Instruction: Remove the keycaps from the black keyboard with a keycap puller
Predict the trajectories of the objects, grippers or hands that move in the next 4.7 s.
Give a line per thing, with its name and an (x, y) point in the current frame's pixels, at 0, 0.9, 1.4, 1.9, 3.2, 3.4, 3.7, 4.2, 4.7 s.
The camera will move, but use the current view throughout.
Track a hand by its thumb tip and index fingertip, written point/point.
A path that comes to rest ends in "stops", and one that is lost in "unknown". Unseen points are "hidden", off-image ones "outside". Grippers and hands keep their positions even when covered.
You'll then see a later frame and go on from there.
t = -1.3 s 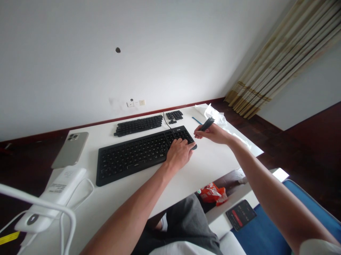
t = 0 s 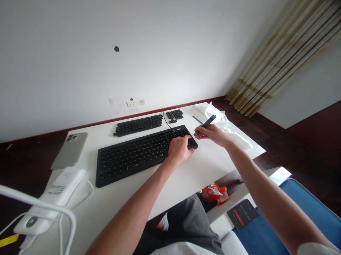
black keycap puller: (208, 123) (202, 128) (196, 128) (203, 127) (211, 133) (213, 134) (213, 135) (211, 139) (211, 138)
left hand: (193, 149)/(191, 138) (194, 150)/(194, 141) (194, 150)/(195, 141) (193, 150)/(195, 141) (194, 149)/(196, 144) (194, 149)/(196, 144) (193, 150)/(196, 144) (192, 146)/(190, 132) (198, 142)/(199, 135)
right hand: (195, 127)/(195, 132) (194, 138)/(192, 139) (190, 138)/(191, 139) (196, 138)/(193, 139) (199, 136)/(197, 139) (200, 136)/(197, 138) (196, 136)/(196, 136) (192, 135)/(194, 142) (195, 134)/(196, 141)

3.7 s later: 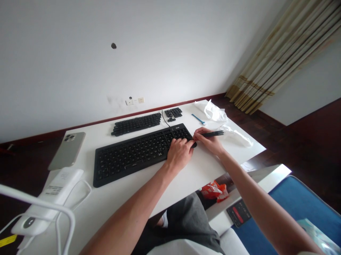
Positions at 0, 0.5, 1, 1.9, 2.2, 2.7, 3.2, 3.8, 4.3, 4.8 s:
black keycap puller: (212, 134) (209, 137) (210, 137) (215, 137) (223, 137) (223, 132) (212, 127) (198, 133) stops
black keycap: hidden hidden hidden hidden (192, 141) (189, 136) (188, 128) (182, 124) (180, 122) (188, 115)
left hand: (192, 148)/(195, 142) (191, 144)/(189, 130) (197, 141)/(198, 133) (196, 140)/(196, 134) (198, 144)/(196, 133) (194, 141)/(194, 135) (192, 130)/(191, 125) (182, 127)/(185, 114) (179, 125)/(183, 107) (178, 129)/(180, 128)
right hand: (195, 134)/(195, 134) (191, 134)/(193, 140) (194, 132)/(195, 139) (196, 130)/(200, 139) (205, 126)/(207, 136) (208, 125)/(207, 135) (206, 131)/(207, 130) (201, 129)/(199, 129) (182, 122)/(181, 119) (188, 111)/(187, 112)

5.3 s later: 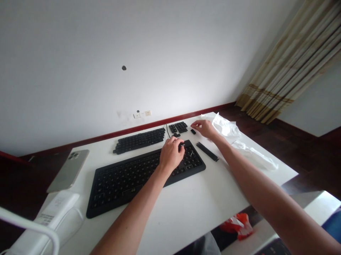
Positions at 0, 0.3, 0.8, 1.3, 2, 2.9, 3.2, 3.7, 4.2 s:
left hand: (182, 146)/(185, 143) (181, 146)/(184, 143) (181, 146)/(184, 143) (181, 146)/(184, 143) (190, 151)/(190, 153) (191, 148)/(191, 151) (190, 143)/(190, 146) (195, 147)/(195, 150) (196, 148)/(195, 151)
right hand: (193, 126)/(192, 127) (195, 133)/(194, 131) (191, 132)/(190, 131) (190, 131)/(188, 130) (192, 128)/(191, 128) (191, 128)/(190, 128) (194, 131)/(192, 132) (201, 151)/(201, 152) (205, 154)/(203, 156)

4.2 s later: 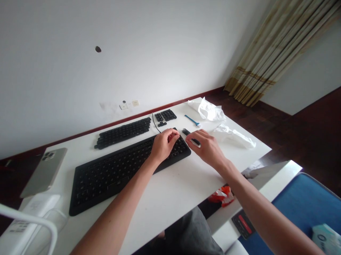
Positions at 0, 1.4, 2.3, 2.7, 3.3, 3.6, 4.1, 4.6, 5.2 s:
black keycap puller: (191, 137) (191, 137) (191, 137) (190, 131) (193, 108) (196, 109) (192, 118) (186, 123) (184, 127)
left hand: (180, 135)/(179, 138) (176, 140)/(182, 141) (179, 142)/(183, 146) (176, 140)/(181, 141) (177, 141)/(181, 144) (190, 152)/(187, 152) (189, 161)/(188, 155) (187, 158)/(187, 153) (184, 158)/(187, 154)
right hand: (189, 140)/(187, 142) (186, 148)/(185, 153) (193, 137)/(191, 138) (194, 134)/(191, 132) (185, 107)/(183, 108) (190, 103)/(189, 111) (184, 112)/(189, 123) (175, 123)/(187, 130) (173, 127)/(184, 136)

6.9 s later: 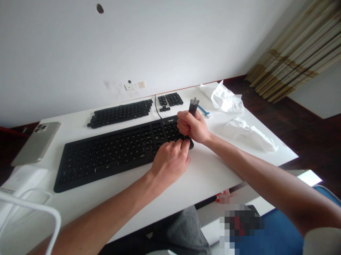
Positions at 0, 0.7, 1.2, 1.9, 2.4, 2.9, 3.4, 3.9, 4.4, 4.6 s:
black keycap puller: (192, 113) (191, 113) (192, 112) (193, 112) (199, 103) (196, 102) (212, 102) (211, 124) (205, 128) (205, 127)
left hand: (184, 152)/(188, 146) (184, 152)/(187, 147) (185, 151)/(187, 147) (184, 151)/(188, 146) (183, 151)/(188, 141) (186, 149)/(184, 134) (186, 149)/(185, 137) stops
right hand: (176, 113)/(190, 124) (176, 111)/(190, 122) (176, 110)/(191, 120) (177, 112)/(191, 122) (185, 100)/(193, 114) (188, 97)/(181, 103) (197, 96)/(208, 113) (192, 124)/(206, 135) (189, 129)/(200, 139) (190, 127)/(202, 137)

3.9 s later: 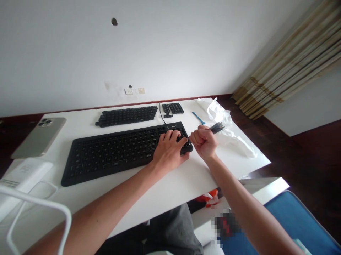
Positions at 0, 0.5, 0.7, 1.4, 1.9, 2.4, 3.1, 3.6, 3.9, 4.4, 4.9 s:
black keycap puller: (212, 130) (207, 134) (207, 133) (203, 121) (205, 121) (191, 132) (188, 131) (186, 131) (185, 133) (180, 129) (127, 120)
left hand: (187, 152)/(186, 142) (187, 152)/(187, 142) (187, 152)/(186, 142) (189, 152)/(187, 137) (184, 136)/(181, 122) (182, 143)/(191, 126) (180, 138)/(188, 130) (182, 136)/(187, 129) (180, 136)/(186, 130) (179, 133)/(182, 128) (121, 120)/(123, 115)
right hand: (198, 130)/(207, 140) (194, 133)/(202, 142) (195, 132)/(203, 141) (203, 123)/(201, 122) (207, 121)/(205, 121) (185, 136)/(185, 130) (192, 132)/(186, 132) (189, 134)/(189, 126) (184, 136)/(185, 131) (181, 132)/(182, 125) (127, 121)/(130, 109)

